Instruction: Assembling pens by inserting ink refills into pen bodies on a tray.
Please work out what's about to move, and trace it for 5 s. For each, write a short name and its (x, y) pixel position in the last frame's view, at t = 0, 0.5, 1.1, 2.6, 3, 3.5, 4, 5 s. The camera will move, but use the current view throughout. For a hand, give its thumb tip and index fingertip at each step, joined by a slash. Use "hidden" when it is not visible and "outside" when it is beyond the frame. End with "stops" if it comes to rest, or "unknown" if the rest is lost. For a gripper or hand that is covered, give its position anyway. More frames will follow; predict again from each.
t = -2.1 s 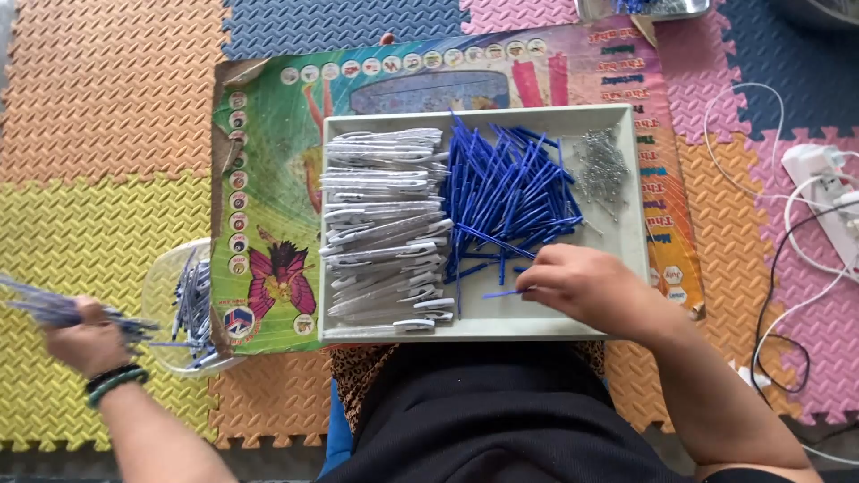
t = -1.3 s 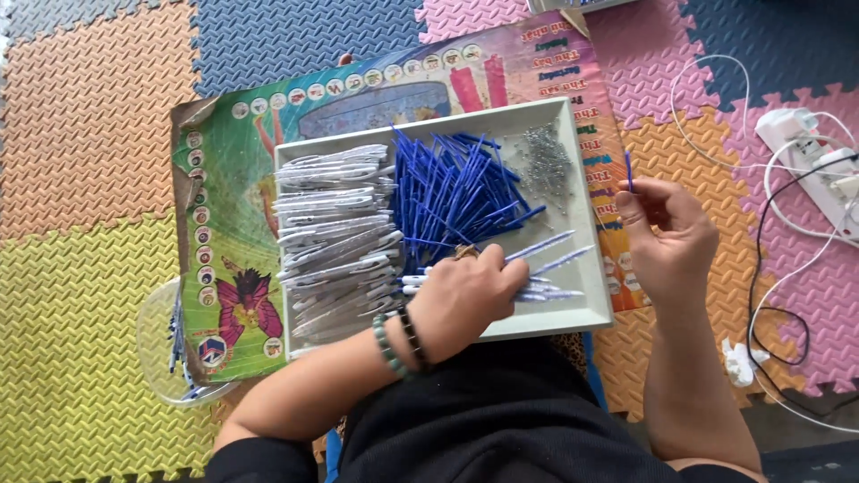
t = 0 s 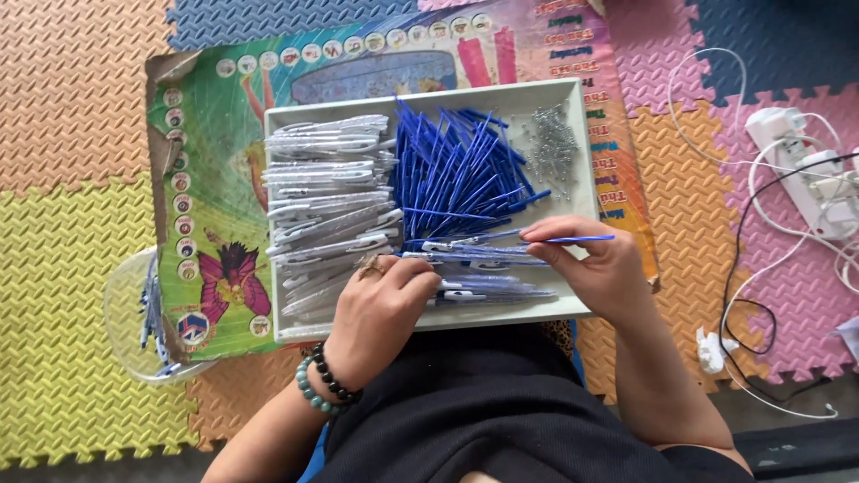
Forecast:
blue ink refill: (566, 240) (531, 249) (509, 253) (524, 192) (512, 189) (509, 152) (527, 153) (565, 157)
white and clear pen body: (463, 252) (433, 245) (444, 264) (431, 291) (429, 287) (419, 289) (424, 291) (315, 198)
blue pen plunger: hidden (395, 217) (424, 209) (462, 224) (458, 220) hidden hidden hidden
left hand: (434, 285)/(438, 280) (417, 231)/(420, 213) (422, 236)/(432, 200) (442, 257)/(458, 235) (435, 249)/(455, 230) (421, 258)/(427, 213) (427, 257)/(445, 243) (320, 209)/(319, 195)
right hand: (526, 245)/(528, 236) (479, 264)/(487, 254) (451, 263)/(464, 252) (467, 199)/(463, 202) (461, 206)/(454, 206) (469, 177)/(471, 126) (454, 227)/(424, 232) (544, 166)/(539, 162)

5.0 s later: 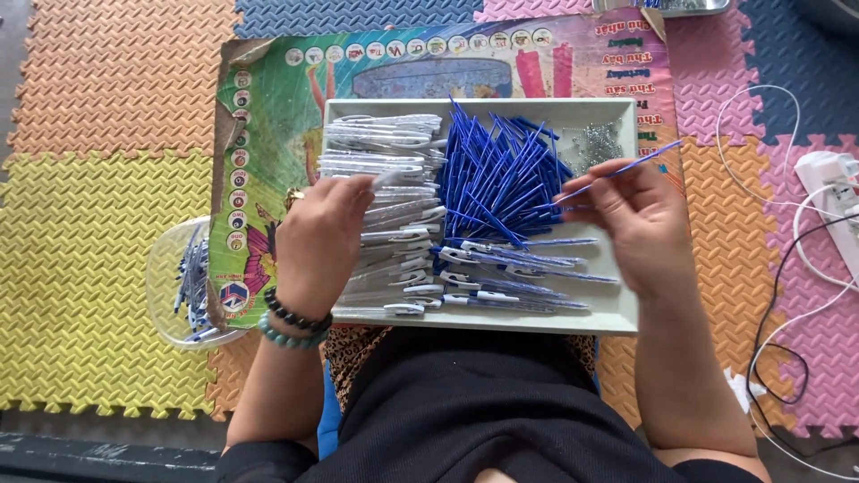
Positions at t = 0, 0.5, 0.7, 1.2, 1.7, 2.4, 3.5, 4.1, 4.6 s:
blue ink refill: (617, 172) (659, 146) (666, 147) (699, 149) (565, 236) (553, 255) (578, 212) (567, 177) (556, 187)
white and clear pen body: hidden hidden hidden (515, 257) (492, 259) (491, 263) (486, 296) (458, 292) (461, 289)
blue pen plunger: hidden hidden hidden hidden (466, 205) (466, 207) (509, 235) hidden hidden
left hand: (372, 196)/(373, 182) (417, 205)/(417, 187) (456, 242)/(458, 244) (479, 257)/(480, 250) (473, 226)/(487, 205) (474, 228)/(483, 210) (503, 254)/(510, 244) (473, 260)/(482, 218) (476, 246)/(490, 246)
right hand: (595, 179)/(590, 174) (638, 149)/(637, 148) (640, 151)/(641, 149) (671, 148)/(670, 149) (509, 252)/(525, 243) (494, 255)/(511, 253) (506, 225)/(506, 231) (517, 209)/(523, 195) (496, 226)/(470, 233)

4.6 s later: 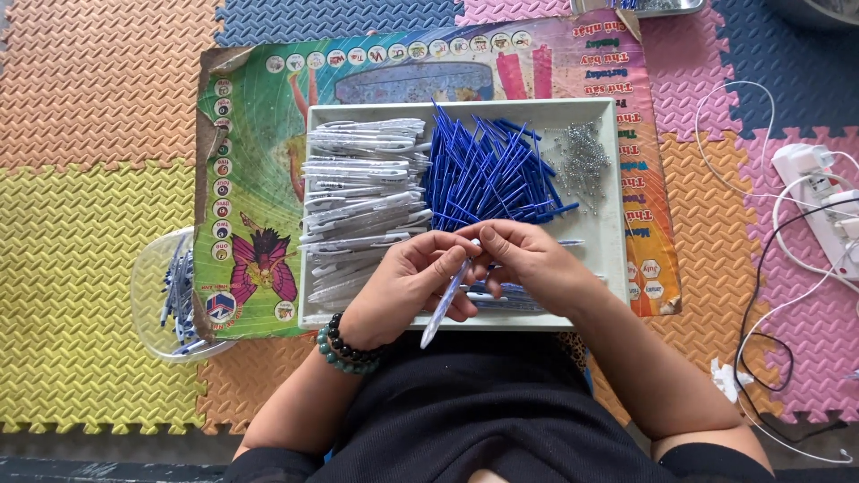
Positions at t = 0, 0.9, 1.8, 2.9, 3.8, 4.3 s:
blue ink refill: (539, 189) (521, 207) (649, 141) (553, 225) (529, 278) hidden
white and clear pen body: (450, 294) (423, 291) hidden hidden hidden hidden
white and clear pen body: hidden hidden hidden (478, 258) (475, 271) (468, 273)
left hand: (462, 250)/(477, 250) (419, 240)/(436, 230) (415, 223)/(415, 220) (460, 229)/(458, 216) (459, 229)/(450, 220) (459, 226)/(461, 215)
right hand: (482, 229)/(457, 237) (518, 210)/(502, 210) (625, 144)/(626, 148) (492, 248)/(508, 235) (470, 256)/(475, 258) (495, 235)/(511, 174)

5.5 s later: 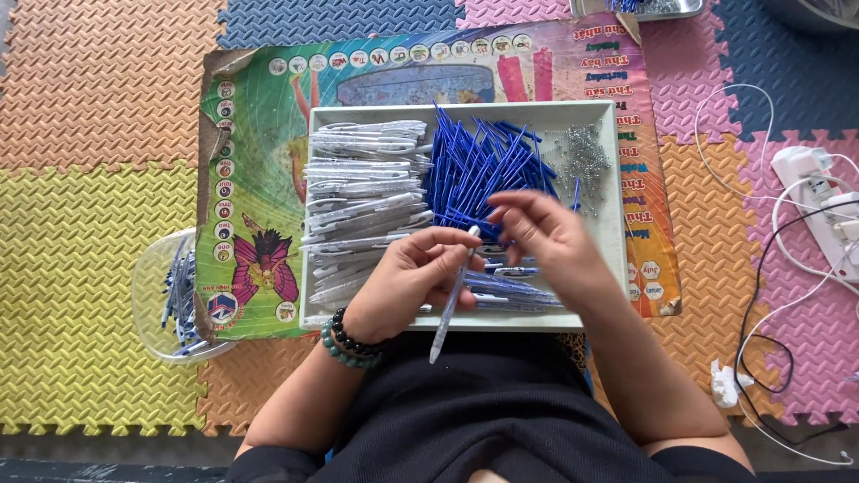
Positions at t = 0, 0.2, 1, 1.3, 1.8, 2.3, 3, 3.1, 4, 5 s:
blue ink refill: hidden hidden (540, 202) (651, 162) (649, 152) (662, 154) (548, 238) (539, 242) (530, 278) hidden
white and clear pen body: (454, 294) (461, 292) (432, 309) (371, 235) hidden hidden hidden hidden hidden hidden
white and clear pen body: hidden hidden hidden hidden hidden hidden (472, 256) (472, 257) (474, 260) (468, 302)
blue pen plunger: hidden hidden hidden hidden hidden hidden (445, 202) (448, 203) (451, 204) (503, 238)
left hand: (464, 252)/(477, 240) (466, 243)/(479, 239) (432, 252)/(448, 242) (341, 230)/(334, 207) (413, 252)/(409, 245) (422, 265)/(434, 271) (449, 227)/(461, 198) (452, 230)/(464, 198) (454, 233)/(462, 201) (483, 266)/(494, 249)
right hand: (510, 210)/(497, 195) (495, 223)/(473, 220) (548, 194)/(522, 199) (616, 163)/(616, 161) (626, 150)/(623, 154) (640, 151)/(635, 155) (489, 249)/(501, 242) (483, 251)/(494, 245) (474, 255)/(476, 251) (512, 212)/(504, 214)

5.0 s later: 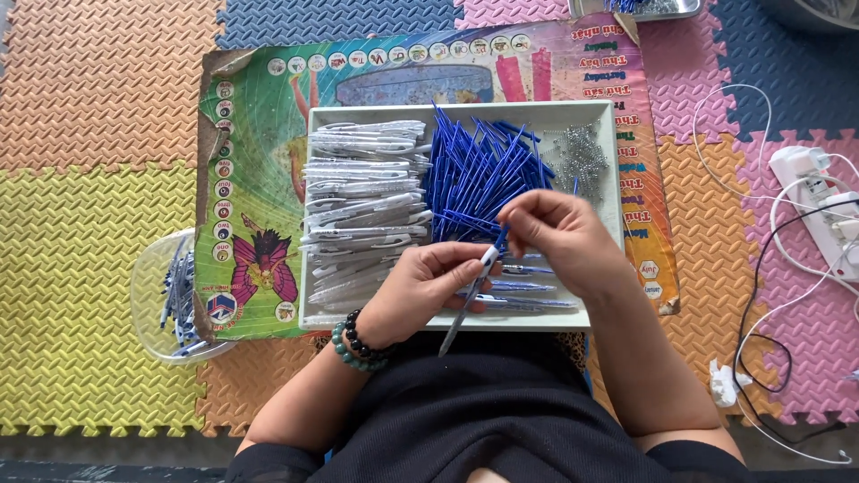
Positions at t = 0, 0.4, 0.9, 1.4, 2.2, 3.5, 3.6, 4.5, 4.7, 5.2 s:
blue ink refill: hidden hidden hidden (507, 211) (641, 138) (648, 151) (650, 151) hidden hidden hidden
white and clear pen body: (467, 302) (454, 312) (460, 316) (440, 319) (380, 148) hidden hidden hidden hidden hidden
white and clear pen body: hidden hidden hidden hidden hidden hidden hidden (450, 229) (437, 227) (449, 254)
blue pen plunger: (502, 237) (552, 185) hidden hidden hidden hidden hidden hidden hidden hidden
left hand: (482, 265)/(493, 249) (470, 273)/(482, 244) (471, 259)/(480, 240) (462, 262)/(474, 251) (383, 159)/(393, 149) (454, 235)/(474, 245) (454, 236)/(476, 245) (441, 211)/(443, 194) (423, 208)/(427, 188) (423, 211)/(437, 186)
right hand: (510, 212)/(502, 214) (580, 159)/(562, 160) (484, 227)/(472, 239) (515, 199)/(500, 208) (626, 140)/(626, 144) (630, 155)/(629, 156) (630, 156)/(629, 157) (598, 189)/(602, 193) (574, 221)/(580, 222) (558, 188)/(557, 190)

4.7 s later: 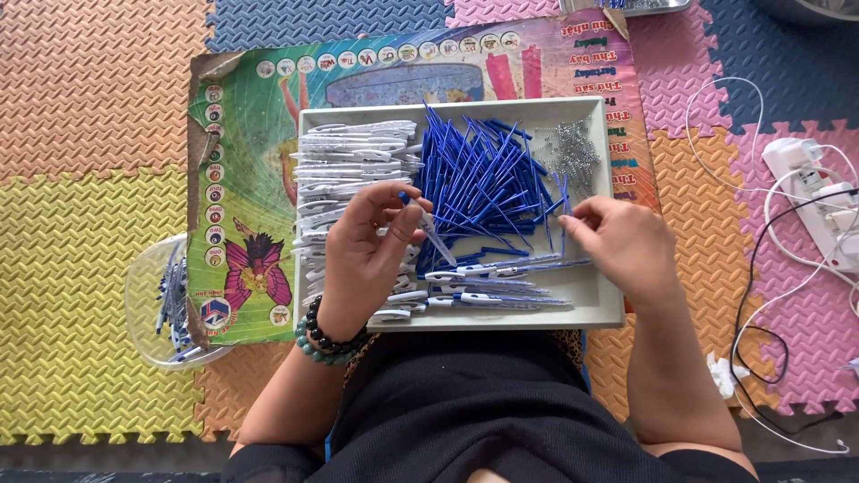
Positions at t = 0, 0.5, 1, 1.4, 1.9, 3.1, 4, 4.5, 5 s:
white and clear pen body: (428, 229) (441, 256) (418, 248) (406, 252) (404, 254) (410, 258) (440, 264) (462, 269) (461, 266)
blue ink refill: hidden hidden hidden hidden (478, 222) (474, 228) (571, 168) (534, 221) (529, 235)
left hand: (413, 211)/(417, 191) (414, 213)/(428, 188) (392, 217)/(397, 180) (390, 218)/(394, 178) (390, 223)/(394, 180) (396, 229)/(397, 185) (442, 245)/(443, 206) (460, 250)/(473, 222) (457, 247)/(472, 219)
right hand: (567, 219)/(573, 220) (550, 187)/(549, 189) (541, 204)/(546, 198) (572, 184)/(577, 173) (490, 233)/(490, 229) (483, 235)/(481, 225) (572, 171)/(553, 199) (496, 231)/(503, 226) (475, 247)/(484, 236)

